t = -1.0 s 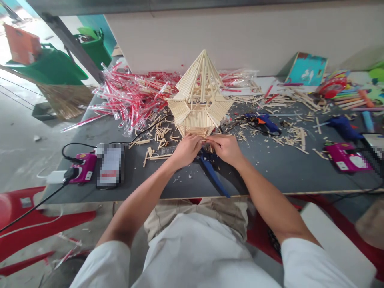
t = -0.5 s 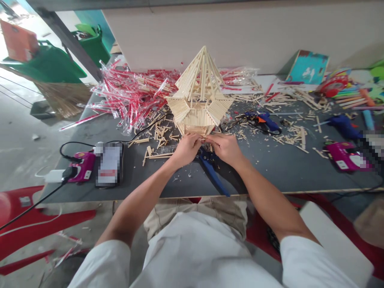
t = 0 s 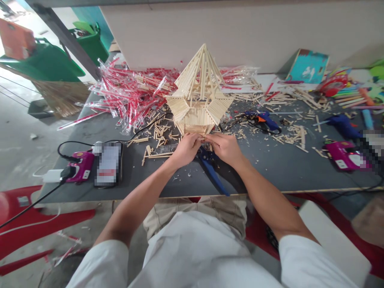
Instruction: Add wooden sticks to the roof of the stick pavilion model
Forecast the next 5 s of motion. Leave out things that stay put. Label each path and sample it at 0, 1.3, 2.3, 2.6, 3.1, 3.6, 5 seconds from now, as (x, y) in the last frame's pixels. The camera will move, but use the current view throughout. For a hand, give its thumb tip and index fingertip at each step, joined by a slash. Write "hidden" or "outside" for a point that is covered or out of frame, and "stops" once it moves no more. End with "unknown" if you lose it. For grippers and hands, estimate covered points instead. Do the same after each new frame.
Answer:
blue-handled cutters: (213, 166) (213, 166) (213, 166) (213, 166) (212, 165) (218, 156) (215, 154)
left hand: (200, 139)/(202, 146) (198, 129)/(198, 131) (204, 142)/(204, 151) (198, 139)/(199, 146) (199, 139)/(196, 150) (197, 139)/(198, 147) (200, 146)/(201, 151)
right hand: (209, 140)/(202, 137) (209, 137)/(206, 137) (208, 141)/(208, 141) (216, 134)/(217, 132) (208, 183)/(220, 153) (227, 166)/(229, 156) (221, 159)/(218, 167)

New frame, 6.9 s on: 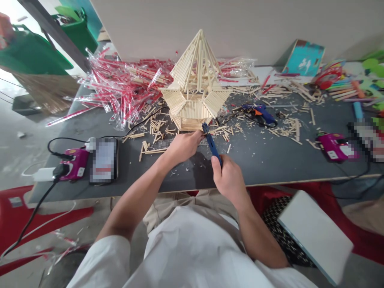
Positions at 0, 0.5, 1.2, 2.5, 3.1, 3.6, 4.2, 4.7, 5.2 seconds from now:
blue-handled cutters: (212, 146) (210, 144) (208, 157) (211, 159) stops
short wooden stick: (203, 134) (199, 133) (196, 128) (201, 130) (196, 108) (205, 76) stops
left hand: (201, 138)/(201, 139) (196, 136)/(193, 139) (196, 132)/(197, 128) (202, 128)/(203, 135) (197, 108)/(196, 110) (202, 76)/(194, 73) (203, 76)/(194, 79) stops
right hand: (214, 157)/(214, 163) (216, 155)/(216, 164) (207, 168)/(222, 151) (203, 89)/(200, 51) (203, 91)/(200, 55) (201, 90)/(199, 57) (198, 91)/(201, 61) (206, 93)/(200, 60) (207, 94)/(199, 62)

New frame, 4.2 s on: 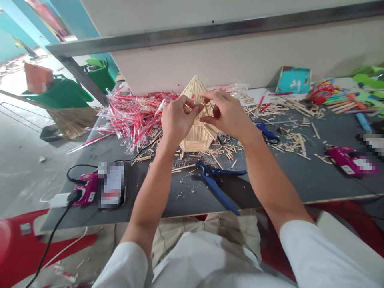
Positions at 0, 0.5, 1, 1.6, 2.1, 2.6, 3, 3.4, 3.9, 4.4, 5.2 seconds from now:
blue-handled cutters: (215, 179) (215, 179) (215, 179) (215, 179) (215, 179) (215, 179) (215, 179) (215, 179) (215, 179) (214, 176) (205, 174)
short wooden stick: (203, 106) (203, 106) (202, 106) (203, 107) (203, 107) (205, 106) (200, 108) (191, 109) (189, 122) (188, 151) (194, 160)
left hand: (201, 108)/(194, 110) (201, 108)/(195, 110) (200, 109)/(194, 111) (200, 109)/(194, 110) (201, 108)/(194, 111) (205, 107)/(200, 110) (204, 110)/(197, 116) (193, 109)/(189, 115) (186, 124)/(190, 120) (188, 155)/(189, 161) (192, 163)/(193, 168)
right hand: (198, 120)/(199, 97) (205, 120)/(198, 97) (206, 121)/(197, 99) (205, 122)/(197, 95) (203, 120)/(198, 97) (205, 124)/(200, 96) (203, 129)/(193, 101) (228, 115)/(223, 103) (213, 197)/(211, 167) (222, 184)/(223, 169) (204, 187)/(202, 181)

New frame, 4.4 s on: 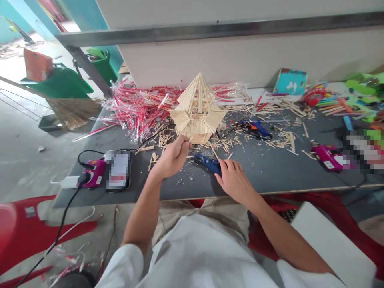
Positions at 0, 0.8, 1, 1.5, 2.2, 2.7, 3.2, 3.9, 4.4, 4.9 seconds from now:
blue-handled cutters: (212, 166) (204, 162) (202, 162) (203, 162) (200, 157) (200, 156) (205, 160) (217, 164) (203, 167) (205, 172)
short wooden stick: (190, 140) (194, 149) (193, 150) (194, 150) (193, 149) (193, 150) (198, 152) (189, 147) (189, 145) (194, 147)
left hand: (190, 143)/(190, 149) (192, 151)/(194, 157) (192, 153)/(192, 157) (191, 153)/(192, 158) (190, 153)/(190, 157) (186, 155)/(189, 158) (192, 157)/(195, 160) (186, 150)/(190, 154) (185, 145)/(188, 151) (192, 150)/(192, 152)
right hand: (218, 172)/(220, 160) (202, 173)/(201, 168) (201, 173)/(200, 165) (202, 173)/(199, 168) (204, 168)/(201, 174) (204, 167)/(203, 176) (211, 170)/(208, 179) (220, 171)/(227, 175) (199, 167)/(201, 160) (196, 148)/(197, 146)

